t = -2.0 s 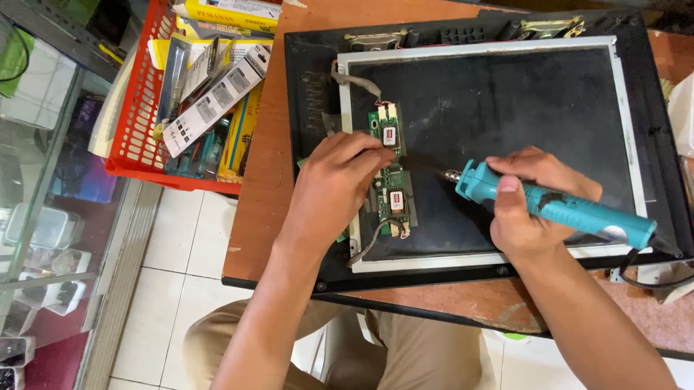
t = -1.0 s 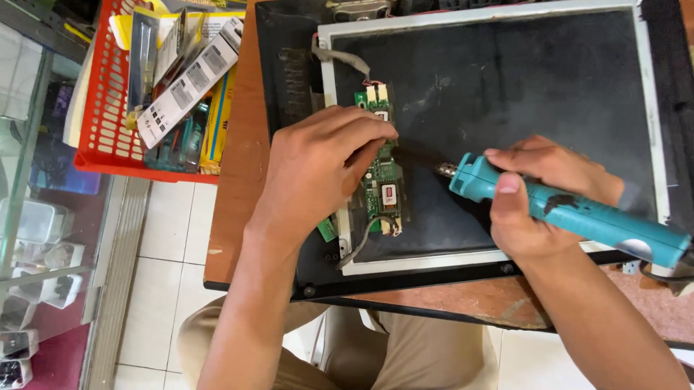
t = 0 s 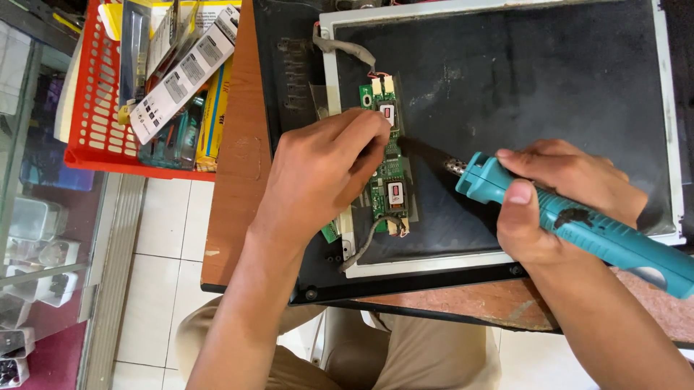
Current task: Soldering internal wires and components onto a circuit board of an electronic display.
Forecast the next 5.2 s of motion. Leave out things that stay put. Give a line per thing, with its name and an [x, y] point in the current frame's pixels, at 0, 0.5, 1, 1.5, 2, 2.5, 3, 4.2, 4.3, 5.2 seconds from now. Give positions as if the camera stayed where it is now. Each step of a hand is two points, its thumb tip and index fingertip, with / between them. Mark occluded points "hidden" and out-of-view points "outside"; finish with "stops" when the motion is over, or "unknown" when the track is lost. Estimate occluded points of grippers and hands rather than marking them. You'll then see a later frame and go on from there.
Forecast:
teal soldering iron: [544, 206] [547, 210] [544, 209] [552, 199] [560, 197] [544, 199] [544, 198] [549, 198] [548, 199] [538, 203]
left hand: [361, 135]/[373, 151] [359, 138]/[368, 154] [360, 141]/[368, 154] [362, 139]/[364, 150] [360, 142]/[358, 155] [363, 138]/[355, 158] [370, 133]/[355, 154] [373, 138]/[371, 144] [373, 139]/[370, 143] [364, 140]/[359, 154]
right hand: [511, 181]/[498, 147] [518, 186]/[506, 154] [513, 184]/[503, 157] [518, 175]/[509, 146] [528, 177]/[524, 161] [512, 173]/[501, 150] [510, 170]/[499, 149] [518, 173]/[505, 153] [520, 172]/[505, 155] [506, 178]/[495, 158]

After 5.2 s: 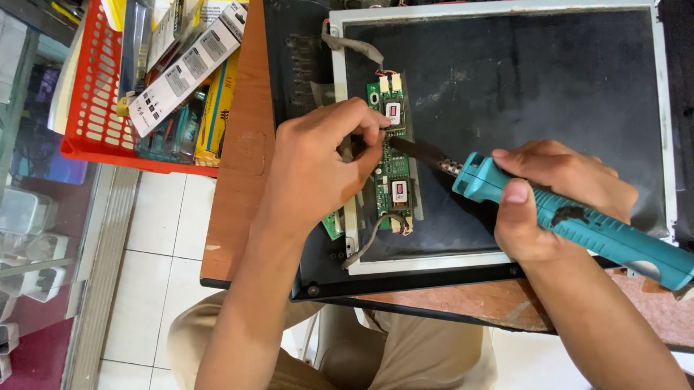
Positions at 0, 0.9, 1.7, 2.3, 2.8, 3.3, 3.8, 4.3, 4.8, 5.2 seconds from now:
teal soldering iron: [541, 205] [537, 211] [533, 211] [564, 208] [563, 195] [569, 183] [570, 183] [568, 179] [568, 189] [567, 185]
left hand: [370, 139]/[366, 152] [380, 132]/[359, 146] [374, 135]/[358, 141] [373, 134]/[353, 140] [390, 136]/[366, 153] [389, 140]/[366, 154] [386, 140]/[371, 157] stops
right hand: [511, 179]/[498, 160] [509, 186]/[498, 165] [507, 187]/[495, 163] [535, 174]/[520, 158] [539, 166]/[521, 151] [546, 153]/[525, 146] [547, 154]/[524, 142] [545, 149]/[523, 143] [544, 161]/[521, 146] [543, 158]/[522, 145]

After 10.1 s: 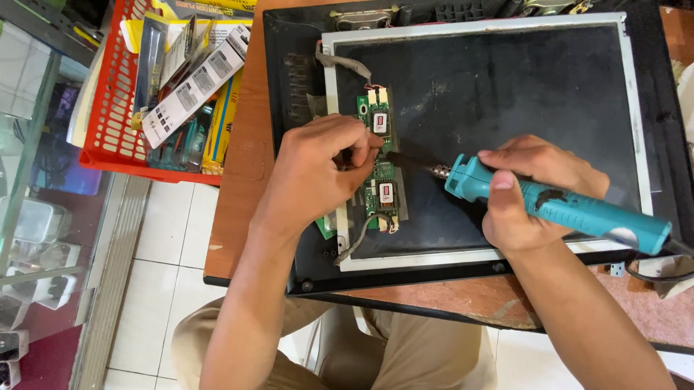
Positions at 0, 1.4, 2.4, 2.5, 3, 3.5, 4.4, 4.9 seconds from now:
teal soldering iron: [527, 197] [527, 191] [540, 191] [539, 189] [533, 188] stops
right hand: [502, 170]/[487, 159] [503, 164]/[485, 153] [518, 164]/[498, 154] [516, 164]/[497, 154] [509, 162]/[494, 154] stops

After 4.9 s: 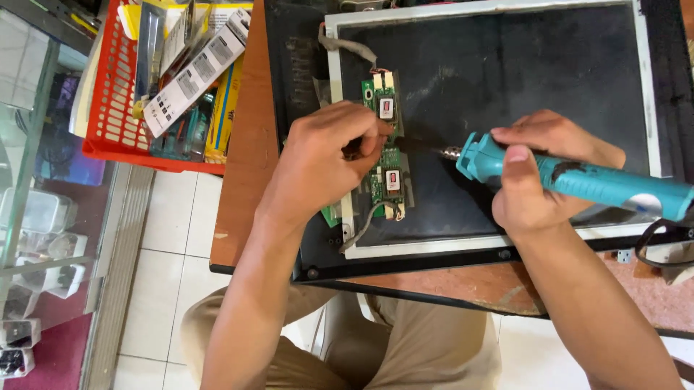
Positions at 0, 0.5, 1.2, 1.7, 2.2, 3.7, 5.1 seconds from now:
teal soldering iron: [542, 171] [548, 164] [543, 165] [539, 169] [538, 171] [544, 191] [554, 171]
right hand: [518, 142]/[501, 134] [524, 138]/[504, 127] [518, 138]/[502, 128] [515, 142]/[497, 132] [512, 143]/[496, 132] [518, 168]/[499, 148] [529, 143]/[508, 135]

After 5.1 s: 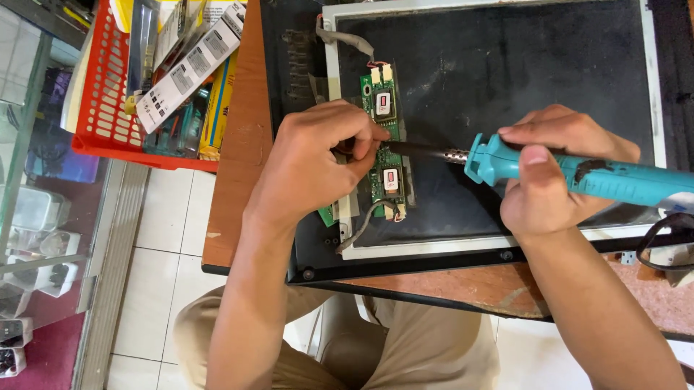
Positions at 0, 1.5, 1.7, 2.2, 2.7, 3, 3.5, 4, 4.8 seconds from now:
left hand: [365, 146]/[347, 161] [369, 154]/[348, 170] [371, 155]/[348, 169] [372, 152]/[350, 168] [374, 153]/[352, 169] stops

